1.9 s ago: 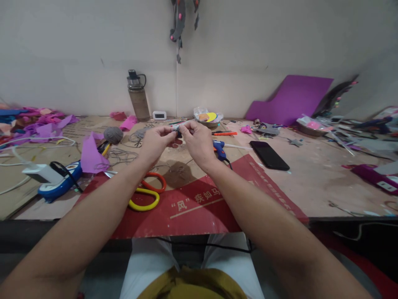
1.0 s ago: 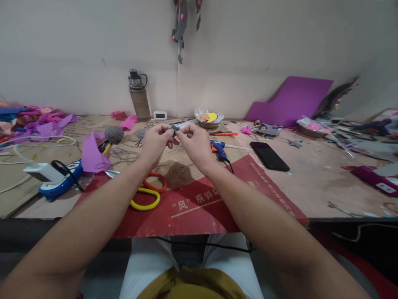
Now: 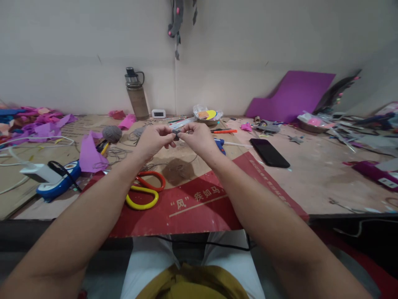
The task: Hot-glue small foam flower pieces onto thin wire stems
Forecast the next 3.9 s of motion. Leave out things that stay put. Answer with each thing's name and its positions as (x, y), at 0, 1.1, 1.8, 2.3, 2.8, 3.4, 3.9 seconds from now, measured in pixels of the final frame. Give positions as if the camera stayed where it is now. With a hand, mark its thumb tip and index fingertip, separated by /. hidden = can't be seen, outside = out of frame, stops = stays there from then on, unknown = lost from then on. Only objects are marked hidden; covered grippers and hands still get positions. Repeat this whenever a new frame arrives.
small gray foam flower piece: (177, 135) (176, 133) (160, 121) (147, 109) (154, 114) (162, 122) (162, 124)
blue hot glue gun: (220, 145) (220, 145) (220, 145) (220, 145) (206, 135) (190, 124) (187, 128)
gray yarn strand: (192, 159) (191, 161) (171, 170) (161, 167) stops
left hand: (177, 137)/(177, 138) (177, 133)/(176, 135) (161, 120)/(160, 122) (143, 109)/(146, 111) (153, 114)/(154, 115) (160, 124)/(161, 126) (164, 123)/(163, 127)
right hand: (179, 134)/(181, 135) (180, 131)/(180, 134) (165, 143)/(161, 149) (176, 157)/(175, 161) unknown

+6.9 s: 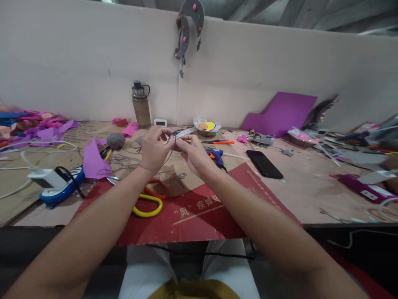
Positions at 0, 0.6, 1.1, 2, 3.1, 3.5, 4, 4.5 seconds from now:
small gray foam flower piece: (173, 134) (179, 135) (178, 136) (182, 148) (182, 145) (173, 135) (143, 125) (143, 121)
gray yarn strand: (175, 175) (182, 171) (184, 172) (194, 170) (193, 170) (182, 172) (197, 165) (178, 173)
left hand: (171, 137)/(172, 134) (178, 137)/(177, 137) (178, 139)/(176, 140) (181, 149)/(181, 149) (182, 146)/(181, 148) (172, 136)/(171, 137) (143, 125)/(141, 125) (142, 122)/(140, 122)
right hand: (178, 138)/(186, 137) (181, 138)/(183, 140) (181, 137)/(183, 142) (184, 146)/(184, 147) (184, 143)/(186, 145) (178, 150)/(176, 155) (197, 130)/(189, 139) (190, 158)/(187, 160)

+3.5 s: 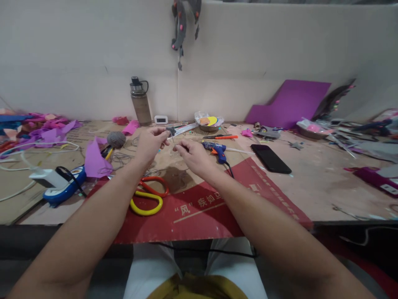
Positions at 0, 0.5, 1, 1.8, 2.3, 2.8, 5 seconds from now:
small gray foam flower piece: (171, 131) (141, 122) (140, 118) (163, 130) (164, 131) (167, 131) (168, 129)
gray yarn strand: (182, 169) (197, 162) (178, 170) (175, 162) (171, 160) (170, 159) (172, 170)
left hand: (170, 132)/(170, 134) (140, 122)/(139, 122) (140, 119)/(137, 120) (163, 131)/(161, 132) (163, 132)/(162, 132) (166, 133)/(164, 135) (168, 129)/(166, 132)
right hand: (177, 147)/(175, 152) (193, 125)/(187, 134) (189, 154)/(186, 157) (201, 143)/(201, 139) (199, 139)/(199, 136) (199, 143)/(202, 138) (211, 149)/(210, 148)

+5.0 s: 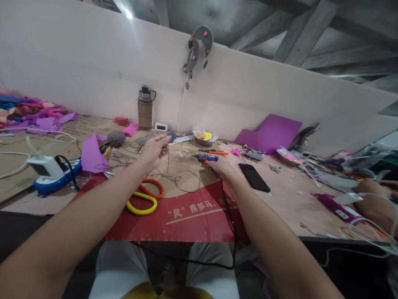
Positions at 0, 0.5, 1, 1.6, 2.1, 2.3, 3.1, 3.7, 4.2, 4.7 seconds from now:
blue hot glue gun: (208, 158) (206, 142) (199, 145) (198, 146) (198, 145) (199, 145) (199, 145) (199, 145) (210, 143) (211, 151)
right hand: (206, 161)/(206, 160) (199, 155)/(198, 148) (195, 158)/(193, 152) (195, 158)/(193, 149) (195, 159)/(193, 146) (195, 158)/(193, 147) (195, 158)/(193, 145) (195, 159)/(193, 147) (202, 154)/(206, 149) unknown

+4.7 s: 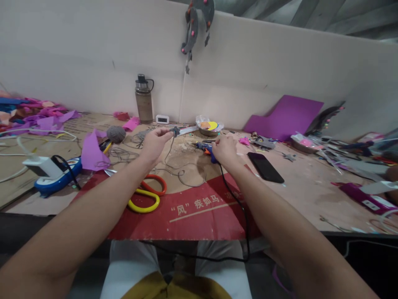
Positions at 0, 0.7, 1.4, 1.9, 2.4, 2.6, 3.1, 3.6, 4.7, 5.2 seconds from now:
small gray foam flower piece: (175, 131) (181, 134) stops
blue hot glue gun: (216, 140) (220, 152) stops
gray yarn strand: (168, 163) (188, 165) (189, 165) (188, 166) (189, 166) (189, 166) (188, 167) (189, 166) (194, 164) (194, 164)
left hand: (174, 133)/(173, 133) (179, 137)/(177, 136) (186, 141)/(186, 136) (184, 138)/(179, 137) (185, 140)/(181, 139) (186, 138)/(181, 139) (183, 136)/(180, 137) (179, 136)/(179, 139) (183, 141)/(179, 143) (182, 139)/(181, 140)

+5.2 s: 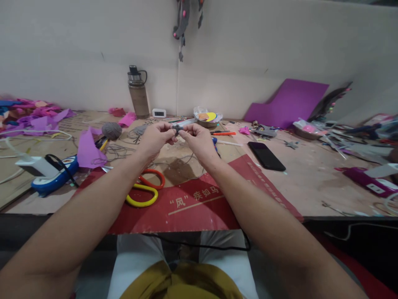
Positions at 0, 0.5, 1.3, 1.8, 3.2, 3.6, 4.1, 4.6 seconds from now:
small gray foam flower piece: (177, 130) (179, 133) (176, 131) (180, 134) (158, 120) (158, 122) (156, 118) (158, 115)
scissors with yellow and red handles: (141, 185) (141, 185) (141, 185) (141, 185) (141, 185) (141, 185) (139, 192) (181, 156)
gray yarn strand: (191, 157) (192, 157) (190, 157) (191, 157) (183, 143) (176, 140) (178, 156) (171, 151)
left hand: (178, 131)/(176, 132) (179, 133)/(177, 135) (175, 134)/(174, 136) (180, 132)/(178, 135) (158, 122)/(156, 126) (159, 123)/(157, 126) (158, 120)/(156, 123) (159, 118)/(157, 120)
right hand: (180, 131)/(181, 132) (182, 132)/(183, 135) (180, 132)/(181, 132) (183, 131)/(184, 135) (216, 132)/(211, 131) (180, 163)/(173, 160) (154, 198)/(149, 183) (185, 168)/(178, 146)

